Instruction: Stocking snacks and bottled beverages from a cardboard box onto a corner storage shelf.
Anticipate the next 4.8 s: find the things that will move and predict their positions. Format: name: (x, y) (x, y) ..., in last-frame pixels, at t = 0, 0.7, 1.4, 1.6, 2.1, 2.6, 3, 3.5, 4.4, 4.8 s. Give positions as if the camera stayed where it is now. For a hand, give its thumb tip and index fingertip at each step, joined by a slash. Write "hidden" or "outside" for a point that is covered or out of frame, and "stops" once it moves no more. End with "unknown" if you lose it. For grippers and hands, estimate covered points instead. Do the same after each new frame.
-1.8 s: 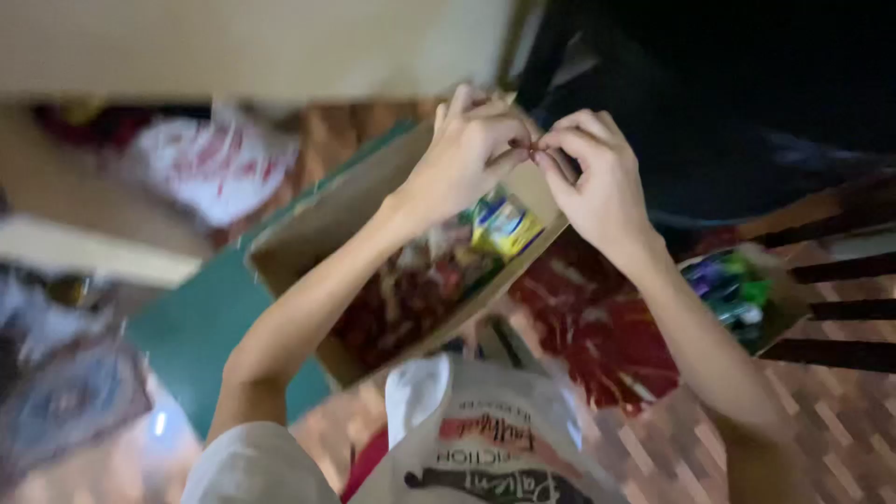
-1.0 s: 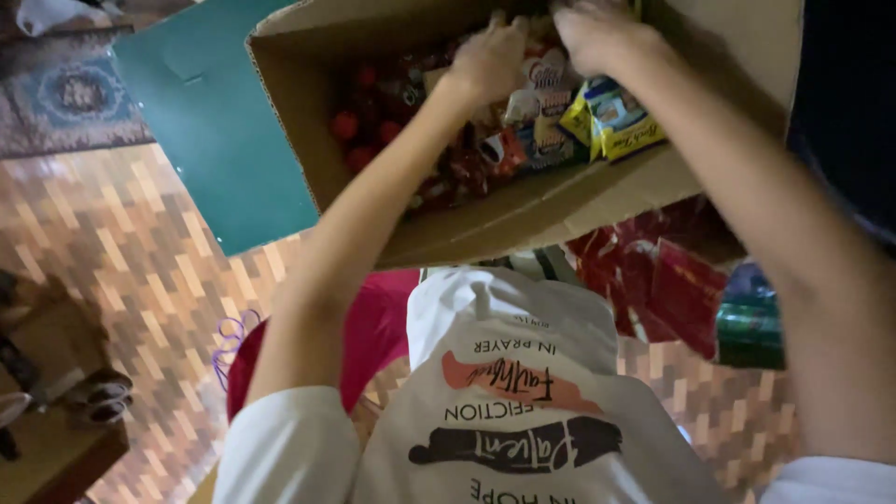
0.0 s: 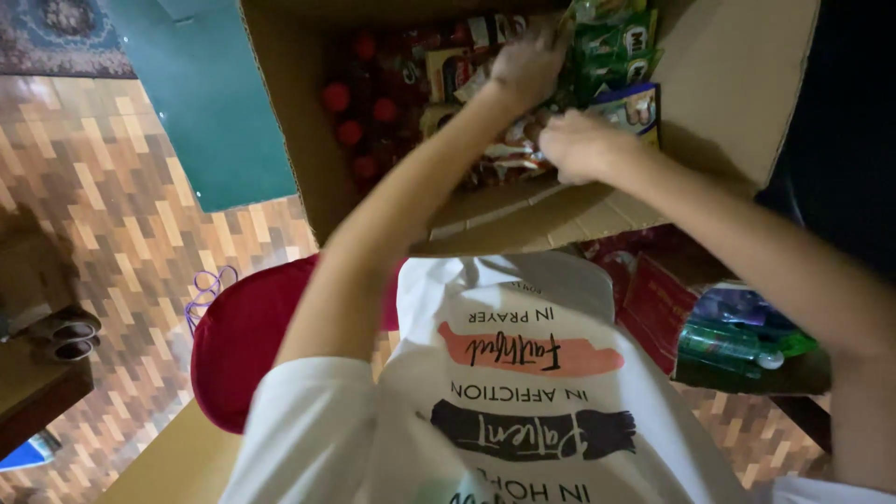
large open cardboard box: (525, 112) (525, 112) (525, 112) (525, 112) (494, 102) (494, 106) (489, 95) (490, 94) (440, 95) (443, 38)
red C2 tea bottle: (375, 56) (375, 56) (386, 105) (369, 115) (338, 214) (371, 207) (382, 194) (403, 179) (533, 205) (520, 216)
Coffee-mate sachet strip: (529, 123) (487, 127) (473, 123) (470, 112) (506, 108) stops
left hand: (549, 67)/(565, 23) (474, 134)/(467, 115) (433, 138)/(431, 120) (402, 143)/(396, 128) (399, 196)/(383, 178) (409, 180)/(393, 167) (412, 173)/(395, 158) (418, 161)/(403, 145) (480, 198)/(478, 174) (502, 185)/(492, 157)
right hand: (576, 168)/(573, 159) (549, 157)/(514, 136) (478, 146)/(459, 108) (494, 166)/(473, 120) (507, 193)/(518, 169) (507, 186)/(512, 175) (516, 175)/(520, 170) (526, 178)/(532, 182) (537, 203)/(543, 219) (570, 172)/(575, 181)

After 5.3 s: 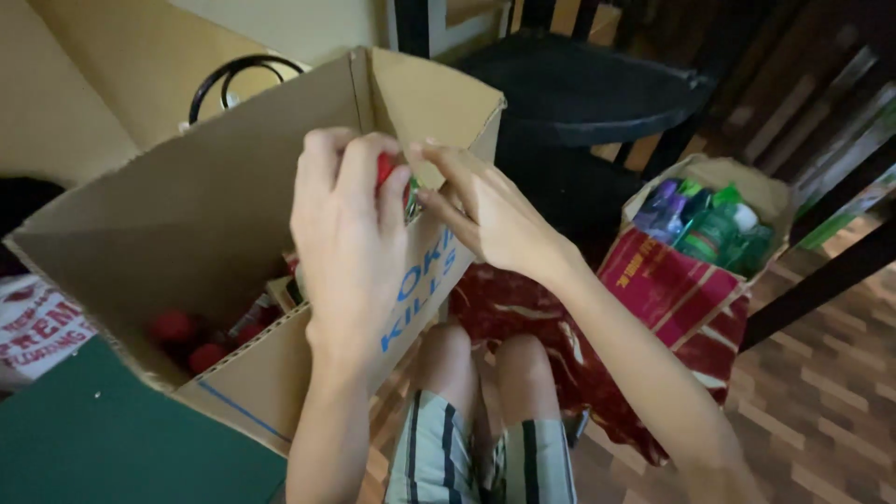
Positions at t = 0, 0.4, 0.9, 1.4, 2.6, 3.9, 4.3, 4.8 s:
red C2 tea bottle: (398, 189) (542, 122) outside outside outside outside outside outside
left hand: (399, 171)/(386, 154) (544, 42)/(559, 10) outside outside outside outside outside outside
right hand: (420, 189)/(415, 145) (502, 189)/(522, 72) outside outside outside outside outside outside

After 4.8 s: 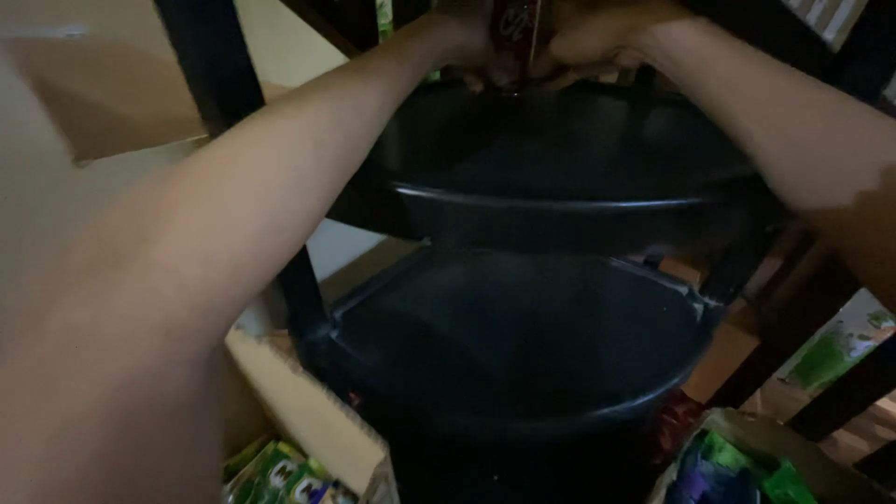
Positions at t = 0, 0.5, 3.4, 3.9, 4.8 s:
large open cardboard box: (287, 434) (287, 434) outside outside outside
red C2 tea bottle: (515, 31) (481, 33) hidden hidden hidden
left hand: (514, 71)/(516, 32) (471, 76)/(454, 54) outside outside outside
right hand: (536, 72)/(563, 57) (491, 75)/(492, 46) outside outside outside

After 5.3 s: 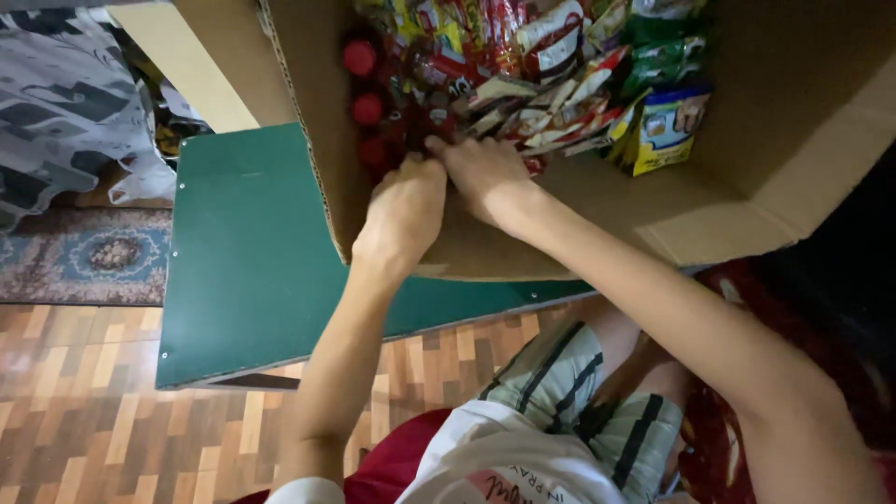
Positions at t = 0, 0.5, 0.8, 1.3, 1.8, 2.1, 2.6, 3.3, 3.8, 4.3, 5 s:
red C2 tea bottle: (440, 133) (442, 132) (469, 138) (607, 185) (788, 271) outside outside hidden hidden hidden outside
left hand: (420, 191)/(429, 178) (426, 192)/(435, 181) (432, 195)/(437, 142) (566, 236)/(551, 156) (687, 290)/(686, 213) (781, 354)/(785, 275) outside unknown
right hand: (460, 177)/(435, 140) (454, 169)/(441, 145) (471, 164)/(468, 131) (594, 182)/(611, 131) (694, 315)/(749, 235) (777, 376)/(858, 309) outside unknown

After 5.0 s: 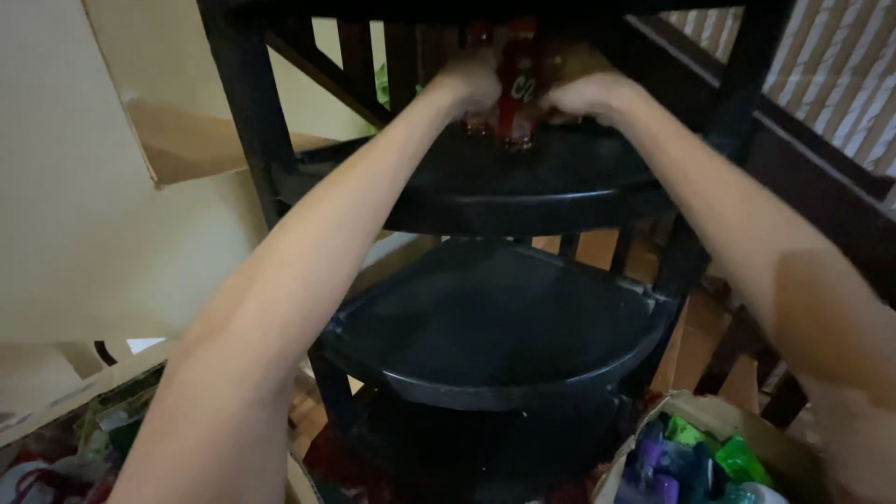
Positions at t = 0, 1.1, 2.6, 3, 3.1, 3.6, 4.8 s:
left hand: (489, 94)/(500, 65) (506, 96)/(513, 76) (455, 121)/(441, 101) (58, 323)/(71, 283) outside outside outside
right hand: (541, 103)/(542, 71) (533, 148)/(540, 111) (470, 102)/(472, 89) (133, 294)/(111, 283) outside/(10, 346) outside outside

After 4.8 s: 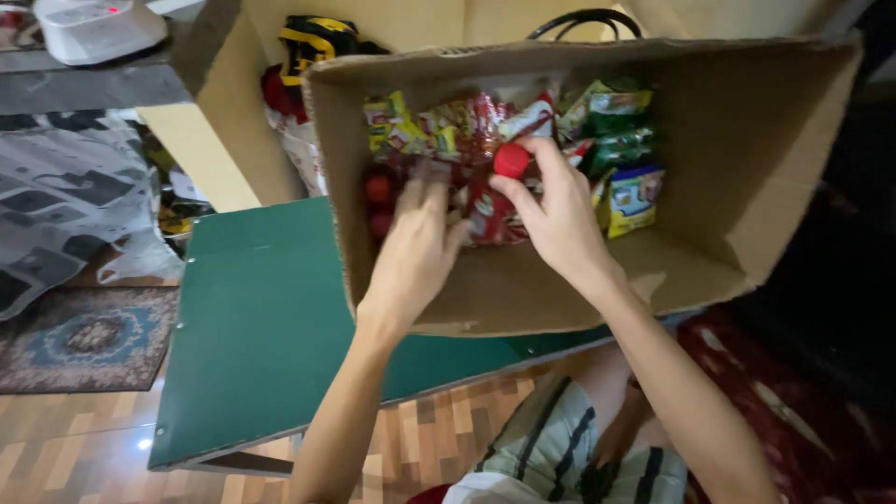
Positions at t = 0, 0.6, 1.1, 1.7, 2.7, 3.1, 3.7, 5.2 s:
red C2 tea bottle: (498, 185) (699, 325) (825, 409) outside outside outside outside outside
left hand: (465, 223)/(440, 164) (690, 382)/(667, 285) (800, 452)/(800, 354) outside outside outside outside outside
right hand: (499, 178)/(516, 151) (711, 290)/(728, 274) (774, 469)/(877, 392) outside outside outside outside outside

